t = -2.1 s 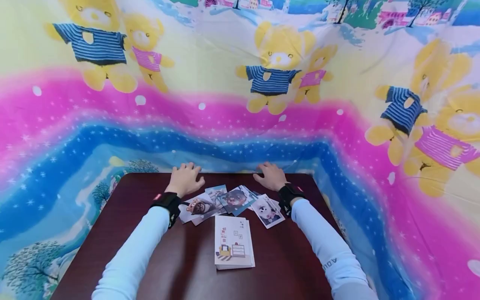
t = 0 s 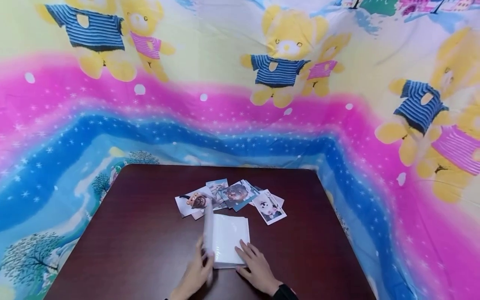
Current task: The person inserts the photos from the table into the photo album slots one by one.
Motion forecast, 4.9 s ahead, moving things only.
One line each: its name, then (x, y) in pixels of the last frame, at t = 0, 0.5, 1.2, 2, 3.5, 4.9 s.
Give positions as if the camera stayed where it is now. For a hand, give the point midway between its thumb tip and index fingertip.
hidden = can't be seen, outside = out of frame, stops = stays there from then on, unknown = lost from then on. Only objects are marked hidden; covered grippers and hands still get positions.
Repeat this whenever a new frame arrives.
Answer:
white photo album: (227, 240) (214, 240) (214, 241) (213, 245) stops
photo of tabby cat in orange hat: (195, 201) (195, 201) (195, 201) (196, 201) (195, 192) (220, 222)
left hand: (210, 247) (178, 249) (188, 238) (180, 210) (186, 198) (207, 220)
right hand: (236, 257) (239, 259) (239, 259) (239, 260) (238, 255) (236, 235)

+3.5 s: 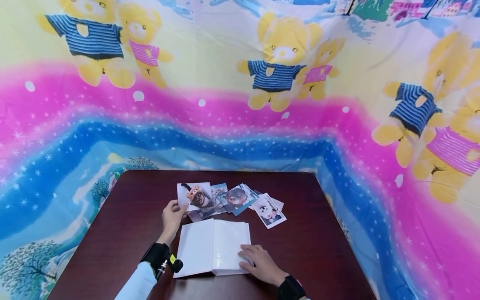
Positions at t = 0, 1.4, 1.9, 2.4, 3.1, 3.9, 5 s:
photo of tabby cat in orange hat: (194, 197) (219, 226) (223, 239) (237, 210) (227, 201) (227, 202) (231, 204)
left hand: (185, 203) (206, 225) (216, 235) (222, 234) (228, 241) stops
right hand: (238, 259) (236, 239) (237, 237) (249, 213) (239, 205) (238, 207) (242, 209)

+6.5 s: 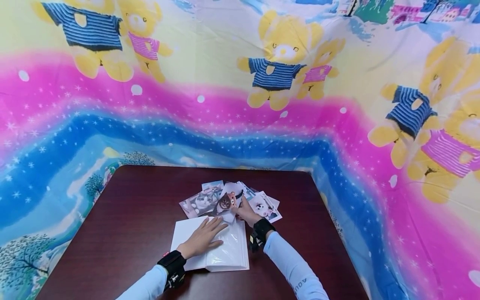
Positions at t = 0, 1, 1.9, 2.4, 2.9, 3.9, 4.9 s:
photo of tabby cat in orange hat: (229, 203) (228, 202) (229, 204) (227, 203) (229, 201) (224, 208) (223, 224)
left hand: (224, 234) (224, 231) (223, 230) (223, 226) (224, 218) (213, 206) (211, 207)
right hand: (237, 202) (238, 203) (238, 208) (236, 207) (235, 207) (232, 211) (230, 204)

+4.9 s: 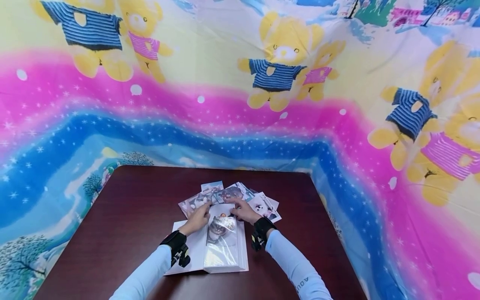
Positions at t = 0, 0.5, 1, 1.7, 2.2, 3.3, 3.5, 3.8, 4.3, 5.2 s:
photo of tabby cat in orange hat: (222, 225) (221, 237) (219, 236) hidden hidden hidden hidden hidden hidden hidden
photo of gray and white cat: (198, 202) (198, 202) (198, 202) (198, 202) (198, 202) (202, 202) (199, 202) (191, 199) (194, 190) (213, 216)
left hand: (210, 208) (209, 216) (209, 215) (176, 222) (182, 229) (189, 207) (186, 205) (176, 202) (182, 198) (201, 220)
right hand: (230, 205) (228, 219) (226, 211) (208, 235) (233, 240) stops

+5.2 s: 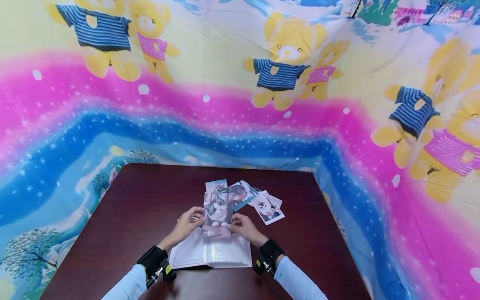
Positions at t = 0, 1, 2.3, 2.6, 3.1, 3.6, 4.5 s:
photo of gray and white cat: (218, 212) (232, 197) (229, 198) (231, 198) (230, 200) (230, 201) (227, 205)
left hand: (206, 216) (222, 233) stops
right hand: (230, 226) (242, 200) (238, 200) (241, 201) (239, 200) (238, 200) (234, 202)

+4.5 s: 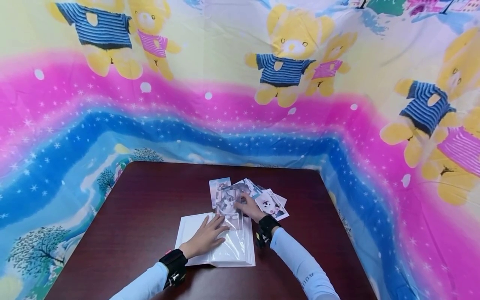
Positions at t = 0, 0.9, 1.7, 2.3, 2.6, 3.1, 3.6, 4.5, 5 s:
photo of gray and white cat: (229, 204) (227, 221) (227, 235) (222, 231) hidden hidden hidden hidden hidden
left hand: (227, 235) (232, 253) (231, 254) (218, 215) (203, 200) (193, 215) (207, 219) (228, 203) (230, 201)
right hand: (237, 201) (232, 205) (233, 214) (229, 202) (211, 218) (225, 218) (237, 229) (236, 234) (236, 234)

